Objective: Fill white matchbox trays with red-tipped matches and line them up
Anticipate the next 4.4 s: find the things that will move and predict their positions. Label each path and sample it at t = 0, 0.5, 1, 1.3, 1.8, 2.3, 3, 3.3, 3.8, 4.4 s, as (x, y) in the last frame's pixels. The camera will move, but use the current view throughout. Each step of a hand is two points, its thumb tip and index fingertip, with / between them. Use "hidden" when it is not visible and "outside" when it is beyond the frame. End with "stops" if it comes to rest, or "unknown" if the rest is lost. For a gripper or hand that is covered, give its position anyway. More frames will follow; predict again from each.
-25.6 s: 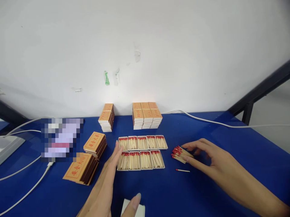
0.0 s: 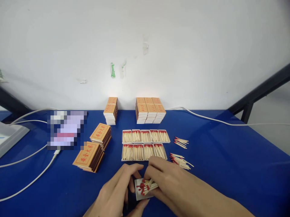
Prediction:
single red-tipped match: hidden hidden hidden (159, 189) (162, 188) (166, 180) hidden hidden hidden hidden
left hand: (137, 193)/(143, 171) (137, 191)/(143, 175) (137, 189)/(144, 189) (142, 195)/(142, 178) (139, 191)/(145, 178) (143, 190)/(145, 172) (145, 193)/(142, 169) (147, 192)/(144, 168) (142, 192)/(143, 167) (135, 194)/(145, 170)
right hand: (151, 187)/(148, 196) (150, 190)/(147, 189) (151, 182)/(151, 186) (154, 180)/(153, 185) (166, 184)/(165, 192) (168, 179)/(167, 183) (162, 191)/(156, 180) (158, 188)/(154, 190) (163, 181)/(161, 178) (185, 172)/(177, 167)

